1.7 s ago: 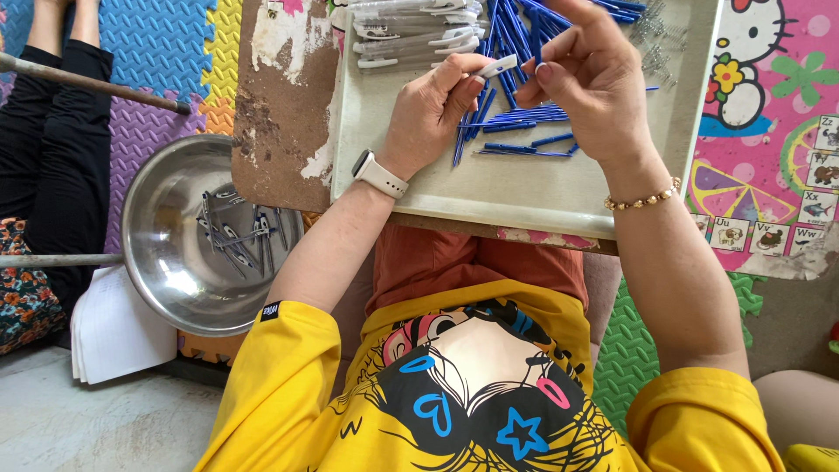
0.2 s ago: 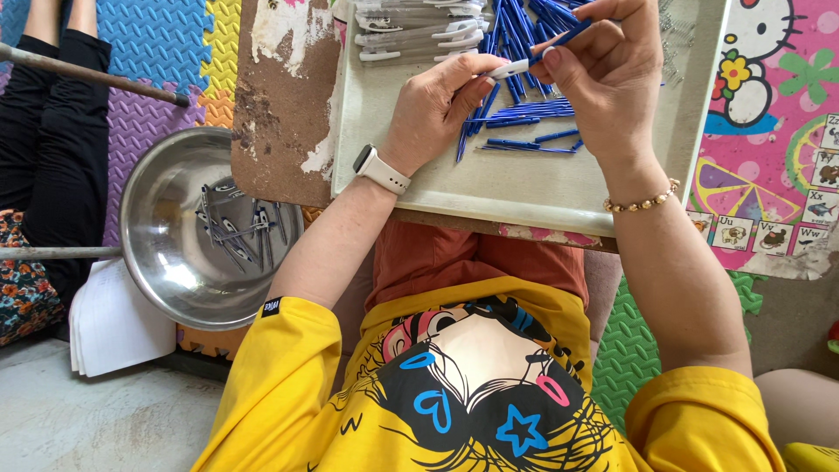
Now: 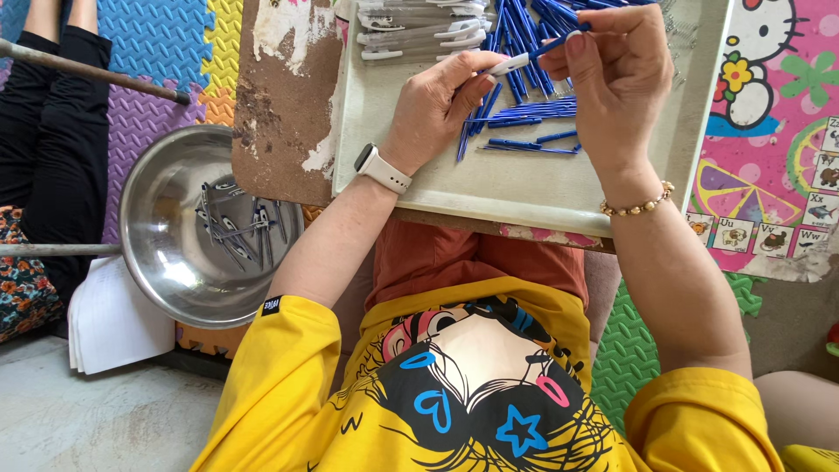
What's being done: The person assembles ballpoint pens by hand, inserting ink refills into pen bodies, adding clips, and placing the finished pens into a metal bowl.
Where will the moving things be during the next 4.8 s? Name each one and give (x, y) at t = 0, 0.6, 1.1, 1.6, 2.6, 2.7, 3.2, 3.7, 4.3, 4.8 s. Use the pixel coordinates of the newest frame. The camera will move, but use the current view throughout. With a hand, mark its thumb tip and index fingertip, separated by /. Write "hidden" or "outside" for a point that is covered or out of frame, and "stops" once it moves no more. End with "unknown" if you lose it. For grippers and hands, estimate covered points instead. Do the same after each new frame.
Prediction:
clear pen barrel with white clip: (490, 71) (495, 68) (502, 64) (502, 68) (217, 144) hidden hidden hidden hidden hidden
clear pen barrel with white clip: hidden hidden hidden hidden (433, 57) (433, 57) (451, 64) (497, 60) (492, 52) (492, 52)
thin blue ink refill: hidden hidden hidden hidden hidden hidden outside (615, 46) (671, 16) (660, 22)
left hand: (490, 82)/(505, 61) (495, 85)/(507, 52) (491, 83)/(506, 56) (490, 83)/(510, 66) (223, 145)/(214, 130) (294, 105)/(298, 94) (459, 36)/(441, 34) (513, 65)/(499, 59) (502, 61)/(498, 48) (501, 64)/(498, 47)
right hand: (573, 34)/(584, 29) (541, 46)/(545, 46) (565, 31)/(558, 39) (553, 40)/(548, 42) (488, 118)/(500, 116) (492, 115)/(501, 116) (632, 12)/outside (596, 66)/(611, 64) (608, 25)/(602, 18) (603, 24)/(622, 40)

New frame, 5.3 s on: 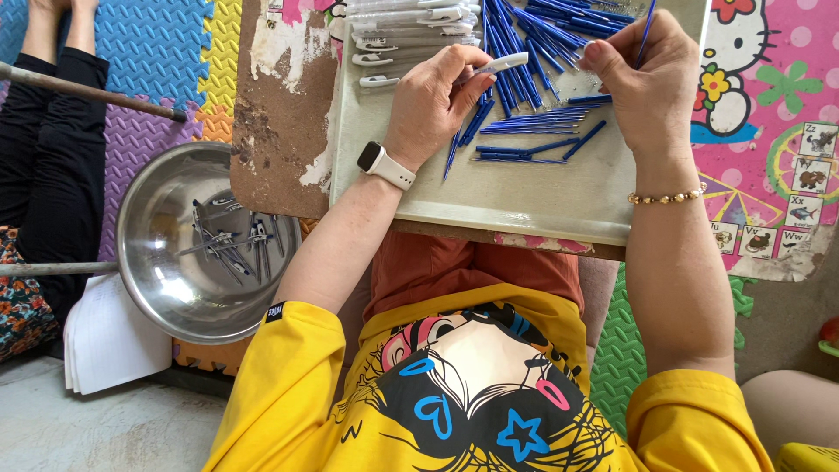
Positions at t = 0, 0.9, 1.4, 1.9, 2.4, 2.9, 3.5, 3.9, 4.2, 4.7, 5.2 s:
clear pen barrel with white clip: (482, 68) (485, 75) (485, 84) (482, 79) (488, 80) (461, 44) (483, 69) (484, 73) (489, 78) (490, 77) (509, 63)
thin blue ink refill: (646, 33) (587, 57) (612, 52) (577, 60) (552, 58) hidden hidden hidden hidden hidden hidden
left hand: (491, 78)/(486, 64) (493, 84)/(493, 71) (497, 94)/(499, 82) (491, 88)/(494, 76) (495, 87)/(494, 78) (466, 61)/(462, 51) (491, 79)/(494, 65) (491, 83)/(494, 67) (496, 88)/(498, 72) (497, 85)/(501, 72) (492, 80)/(505, 57)
right hand: (581, 40)/(607, 49) (531, 64)/(528, 56) (624, 45)/outside (569, 52)/(565, 7) (574, 36)/(607, 35) (475, 136)/(467, 122) (554, 50)/(545, 44) (555, 53)/(547, 47) (547, 57)/(541, 55) (544, 59)/(545, 60) (571, 35)/(569, 40)

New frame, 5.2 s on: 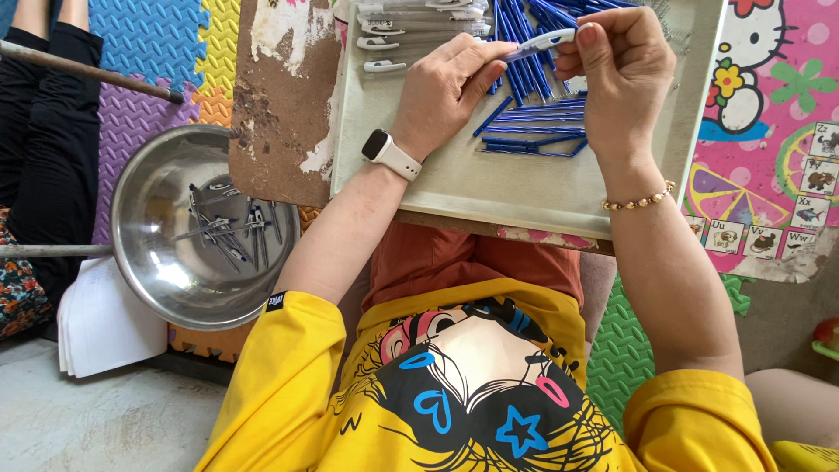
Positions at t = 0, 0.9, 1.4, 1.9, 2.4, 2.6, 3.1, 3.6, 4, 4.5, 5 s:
clear pen barrel with white clip: (519, 51) (518, 53) (321, 41) (193, 225) hidden hidden hidden hidden hidden hidden hidden
clear pen barrel with white clip: hidden hidden (431, 72) (431, 72) (443, 70) (444, 73) (463, 44) (507, 64) (506, 68) stops
thin blue ink refill: hidden hidden hidden hidden (473, 116) (507, 99) (580, 63) (607, 72) (591, 83) (600, 82) (609, 81)
left hand: (502, 68)/(516, 45) (503, 70)/(516, 48) (321, 54)/(312, 33) (192, 214)/(178, 207) (446, 82)/(436, 64) (451, 77)/(436, 72) (481, 29)/(477, 10) (507, 68)/(528, 46) (509, 72)/(530, 55) stops
right hand: (586, 22)/(583, 28) (585, 24)/(582, 33) (539, 62)/(538, 62) (463, 135)/(436, 127) (483, 109)/(486, 115) (608, 41)/(590, 40) (576, 74)/(591, 66) (576, 57)/(570, 54) (574, 60)/(559, 57) (568, 51)/(566, 35) (558, 53)/(570, 47)

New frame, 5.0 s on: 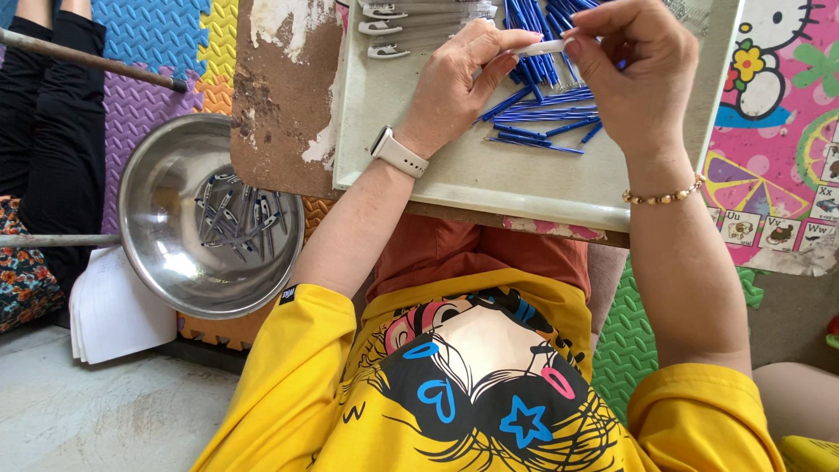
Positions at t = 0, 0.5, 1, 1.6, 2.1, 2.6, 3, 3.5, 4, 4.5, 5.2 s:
clear pen barrel with white clip: (514, 52) (517, 61) (515, 65) (518, 55) (504, 26) (498, 28) (509, 46) (512, 46) (530, 41) stops
thin blue ink refill: (621, 63) (651, 53) (623, 69) hidden hidden hidden hidden hidden hidden hidden hidden
left hand: (515, 58)/(537, 39) (519, 65)/(542, 44) (524, 70)/(548, 51) (520, 64)/(541, 40) (502, 35)/(518, 7) (500, 41)/(516, 11) (509, 52)/(533, 29) (509, 56)/(531, 27) (520, 59)/(538, 20) stops
right hand: (567, 34)/(580, 26) (686, 13)/outside (563, 51)/(561, 11) (615, 3)/(613, 11) (532, 68)/(530, 33) (589, 18)/(583, 17) (587, 16)/(575, 14) (595, 11)/(590, 8) (589, 7)/(580, 9) (600, 6)/(591, 15) (595, 6)/(587, 21)

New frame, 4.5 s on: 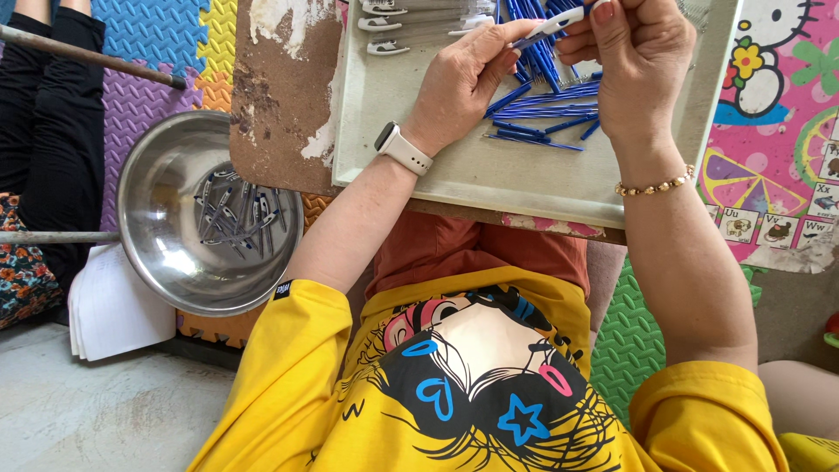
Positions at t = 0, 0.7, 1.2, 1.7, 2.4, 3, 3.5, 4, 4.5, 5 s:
clear pen barrel with white clip: (531, 37) (531, 38) (526, 40) (205, 105) hidden hidden hidden hidden hidden hidden
clear pen barrel with white clip: (443, 35) (443, 35) (443, 35) (443, 35) (443, 35) (465, 27) (491, 27) (499, 39) (518, 40) (523, 48)
left hand: (517, 56)/(534, 19) (518, 56)/(539, 20) (524, 60)/(538, 23) (213, 108)/(207, 91) (247, 103)/(244, 85) (468, 26)/(459, 26) (514, 43)/(488, 45) (526, 49)/(514, 27) (525, 49)/(532, 26) (530, 52)/(534, 34)
right hand: (600, 2)/(591, 12) (595, 3)/(587, 18) (593, 2)/(586, 12) (506, 74)/(510, 76) (471, 114)/(482, 111) (554, 38)/(551, 30) (576, 22)/(564, 20) (626, 34)/(635, 41) (584, 38)/(584, 23) (568, 44)/(569, 37)

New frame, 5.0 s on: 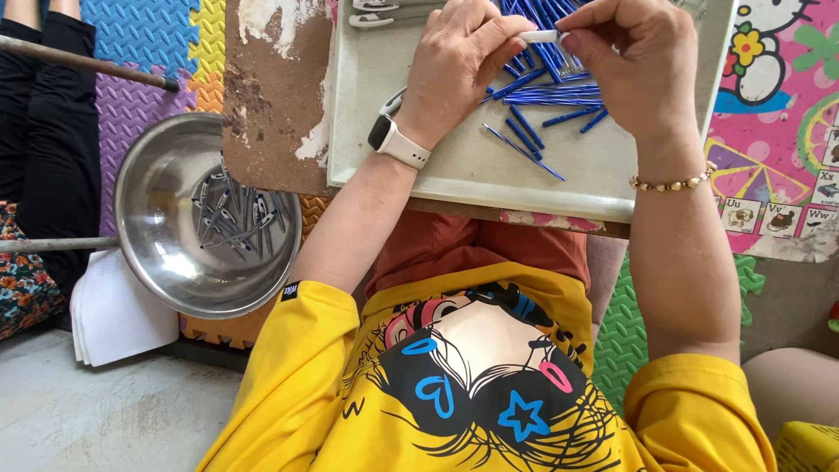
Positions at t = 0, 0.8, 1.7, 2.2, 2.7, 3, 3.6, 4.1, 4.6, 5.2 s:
clear pen barrel with white clip: (516, 39) (486, 28) (492, 35) (500, 45) (501, 45) (501, 44) (508, 36) (514, 30) (516, 33) (521, 28)
thin blue ink refill: hidden hidden (601, 3) (586, 13) (574, 18) hidden hidden hidden hidden hidden
left hand: (524, 44)/(528, 24) (519, 42)/(482, 42) (520, 40)/(514, 18) (527, 51)/(531, 20) (525, 55)/(529, 23) (524, 48)/(526, 19) (460, 4)/outside (505, 40)/(525, 19) (512, 45)/(530, 25) (520, 49)/(533, 13)
right hand: (562, 34)/(563, 27) (575, 2)/(576, 39) outside outside (604, 14)/outside (550, 30)/(536, 15) (466, 88)/(465, 88) outside outside (569, 3)/(573, 15)

